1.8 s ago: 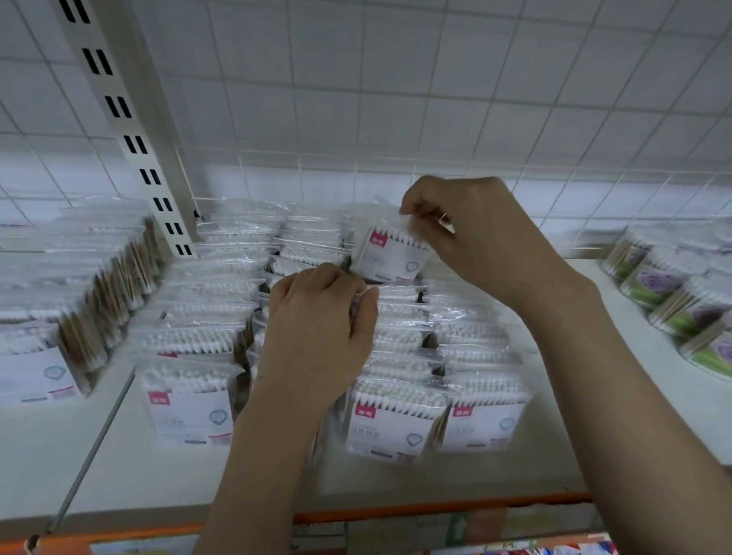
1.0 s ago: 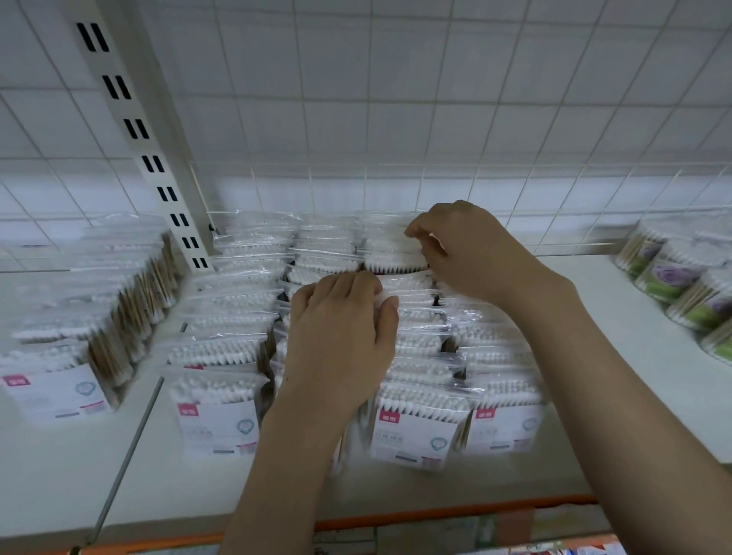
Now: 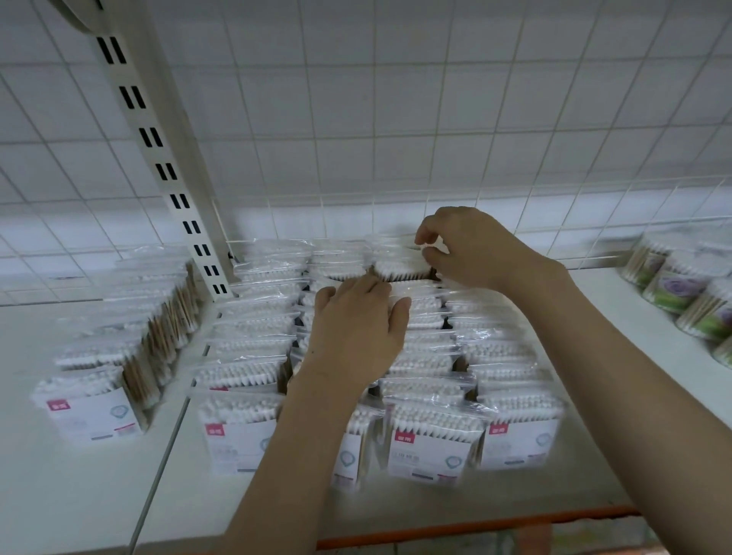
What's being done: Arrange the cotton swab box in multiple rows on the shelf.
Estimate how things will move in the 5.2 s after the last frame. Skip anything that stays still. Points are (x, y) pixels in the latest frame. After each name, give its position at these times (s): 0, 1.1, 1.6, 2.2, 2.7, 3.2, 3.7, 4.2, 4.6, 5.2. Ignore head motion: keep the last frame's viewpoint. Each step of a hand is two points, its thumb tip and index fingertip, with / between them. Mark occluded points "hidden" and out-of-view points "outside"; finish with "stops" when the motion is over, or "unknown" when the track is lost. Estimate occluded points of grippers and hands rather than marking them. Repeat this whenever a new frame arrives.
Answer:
cotton swab packet: (403, 264) (415, 231) (411, 270) (409, 277) (409, 277) (409, 277) (409, 277) (409, 277) hidden hidden
cotton swab packet: hidden (390, 274) (390, 274) (390, 274) (396, 272) (416, 260) (420, 240) (425, 258) (423, 263) hidden
cotton swab packet: hidden hidden hidden hidden hidden hidden (400, 257) (401, 252) (401, 248) (402, 242)
left hand: (402, 296)/(386, 298) (402, 296)/(387, 322) (407, 300)/(396, 290) (404, 295)/(392, 287) (406, 293)/(392, 289) (402, 294)/(390, 284) (403, 295)/(394, 283) (404, 292)/(393, 284) (403, 280)/(386, 262) (399, 274)/(385, 288)
right hand: (424, 244)/(415, 238) (452, 207)/(437, 204) (421, 239)/(404, 238) (426, 233)/(408, 232) (396, 245)/(397, 248) (423, 196)/(416, 201) (438, 189)/(428, 192) (427, 204)/(411, 206) (409, 242)/(394, 251) (404, 211)/(391, 210)

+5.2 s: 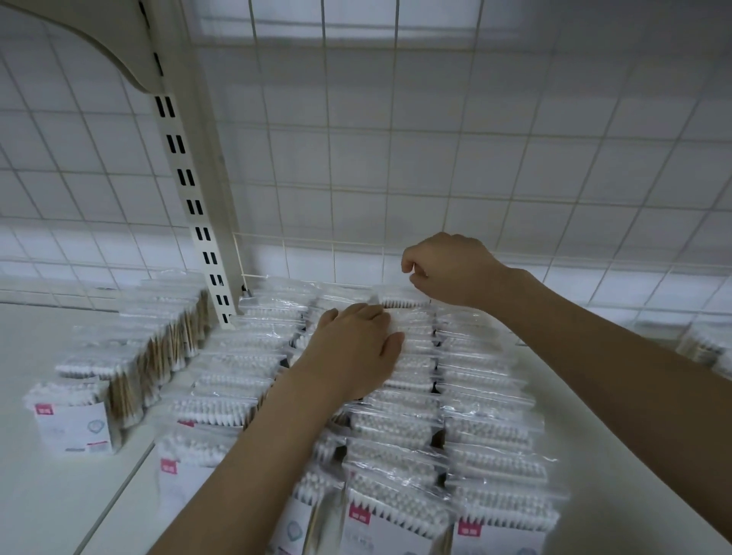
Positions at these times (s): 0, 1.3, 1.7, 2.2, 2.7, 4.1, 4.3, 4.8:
cotton swab packet: (404, 298) (412, 274) (416, 265) (409, 294) (402, 301) hidden hidden hidden
left hand: (396, 329)/(382, 342) (395, 331)/(381, 347) (394, 328)/(380, 345) (396, 330)/(382, 338) (401, 329)/(385, 313) (203, 515)/(221, 435) (216, 514)/(230, 434) (240, 494)/(249, 454)
right hand: (413, 266)/(402, 263) (445, 226)/(440, 240) (450, 238)/(443, 237) (444, 266)/(422, 269) (425, 280)/(408, 288) (316, 517)/(309, 467) (321, 505)/(306, 463) (304, 503)/(301, 447)

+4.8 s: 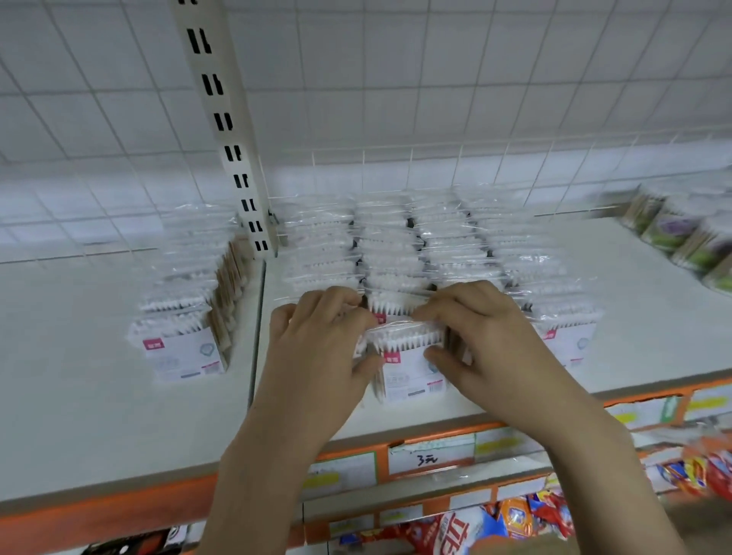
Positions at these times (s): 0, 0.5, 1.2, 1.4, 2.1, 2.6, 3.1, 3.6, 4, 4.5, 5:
cotton swab packet: hidden hidden hidden hidden (402, 281) (402, 281) (406, 278) (425, 256) (433, 225) (410, 268) (409, 272)
left hand: (377, 361)/(371, 332) (385, 347)/(379, 325) (388, 357)/(378, 322) (416, 365)/(380, 330) (411, 353)/(381, 294) (413, 354)/(387, 307) (414, 357)/(385, 305) (418, 355)/(386, 306) (416, 353)/(384, 307) (417, 349)/(374, 278) (410, 345)/(377, 298)
right hand: (431, 352)/(415, 316) (430, 292)/(423, 285) (414, 303)/(406, 294) (417, 301)/(407, 299) (427, 305)/(410, 313) (406, 269)/(397, 263) (414, 250)/(407, 260) (456, 207)/(453, 223) (465, 209)/(468, 200) (424, 234)/(406, 232) (411, 229)/(387, 238)

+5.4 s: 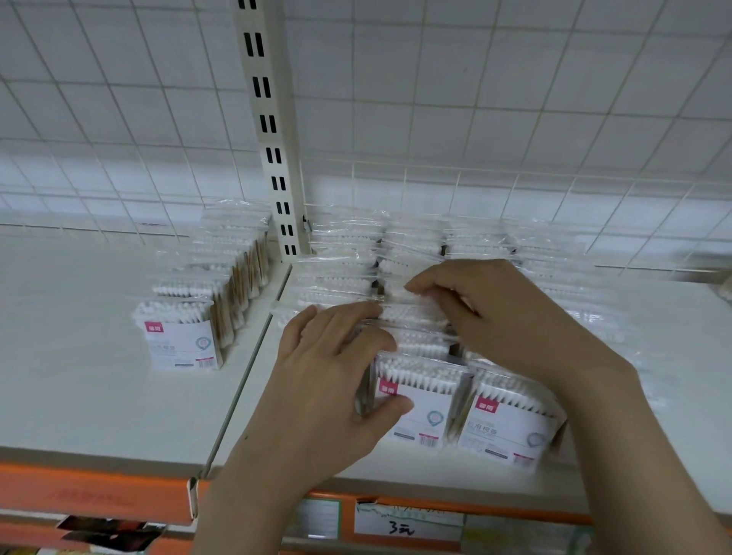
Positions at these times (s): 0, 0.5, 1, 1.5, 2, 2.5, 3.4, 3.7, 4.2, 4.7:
cotton swab packet: (422, 300) (422, 300) (420, 291) (429, 270) (439, 238) (432, 255) (418, 293) stops
cotton swab packet: hidden hidden hidden hidden (409, 282) (409, 282) (409, 282) (410, 268) (413, 248) (422, 225)
left hand: (414, 402)/(394, 349) (413, 340)/(393, 301) (390, 330)/(386, 324) (390, 322)/(388, 323) (391, 322)/(385, 323) (393, 323)/(388, 319) (382, 295)/(384, 302) (383, 295)/(387, 300) stops
right hand: (434, 285)/(401, 284) (448, 305)/(419, 304) (431, 280)/(420, 277) (445, 218)/(430, 222) (479, 204)/(467, 224) (461, 212)/(448, 203) (434, 247)/(416, 245) (424, 253)/(417, 248) (443, 211)/(433, 220) (459, 212)/(458, 213)

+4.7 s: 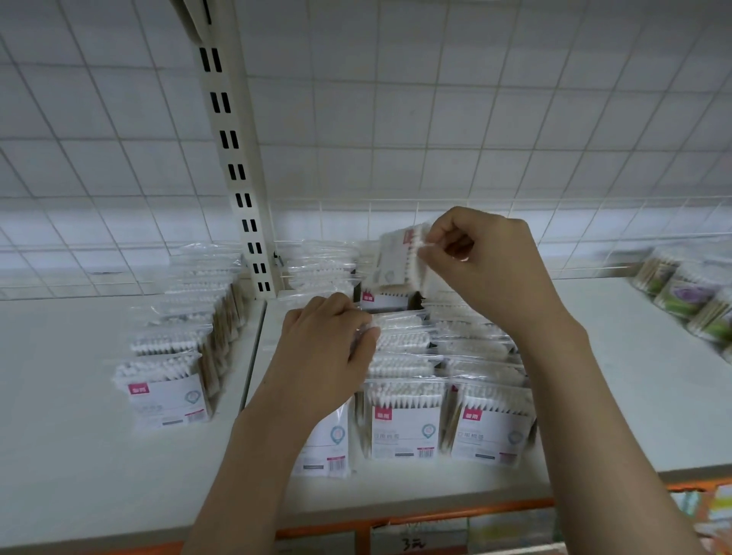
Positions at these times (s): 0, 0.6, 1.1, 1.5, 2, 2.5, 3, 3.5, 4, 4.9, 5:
cotton swab packet: (398, 261) (400, 289) (389, 301) (397, 301) hidden hidden hidden hidden hidden hidden hidden
cotton swab packet: hidden hidden hidden hidden (382, 268) (386, 273) (387, 271) (400, 255) (405, 228) (391, 275) (391, 275)
left hand: (374, 325)/(367, 333) (372, 311)/(369, 322) (371, 305)/(367, 287) (372, 299)/(376, 294) (377, 286)/(374, 292) (370, 286)/(376, 287) (369, 288)/(375, 285) (371, 288)/(379, 280) (371, 286)/(379, 284) (374, 280)/(375, 263) (375, 280)/(377, 265)
right hand: (428, 246)/(428, 247) (424, 256)/(404, 253) (414, 291)/(382, 291) (421, 260)/(395, 257) (414, 269)/(390, 285) (387, 266)/(389, 266) (392, 257)/(386, 265) (426, 198)/(422, 216) (435, 202)/(421, 187) (404, 242)/(386, 254) (406, 227)/(392, 237)

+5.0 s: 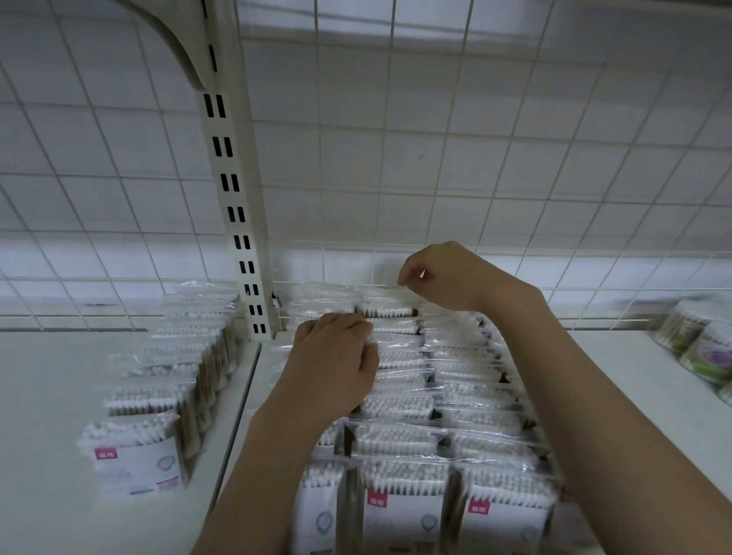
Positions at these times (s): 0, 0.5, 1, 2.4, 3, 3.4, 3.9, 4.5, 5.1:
cotton swab packet: (387, 309) (385, 308) (406, 283) (395, 291) (388, 303) (391, 322) stops
cotton swab packet: hidden hidden hidden hidden hidden hidden (380, 299) (388, 282) (409, 268)
left hand: (376, 333)/(379, 314) (375, 333)/(379, 315) (374, 335)/(377, 317) (371, 337)/(366, 341) (374, 342)/(377, 322) (378, 322)/(370, 288) (375, 326)/(372, 322) (377, 325)/(373, 316) (375, 325)/(374, 310)
right hand: (412, 275)/(396, 283) (379, 302)/(381, 303) (416, 226)/(409, 237) (405, 255)/(391, 256) (401, 273)/(388, 278) (406, 308)/(389, 319) (388, 288)/(383, 282) (401, 251)/(398, 260) (437, 238)/(421, 231)

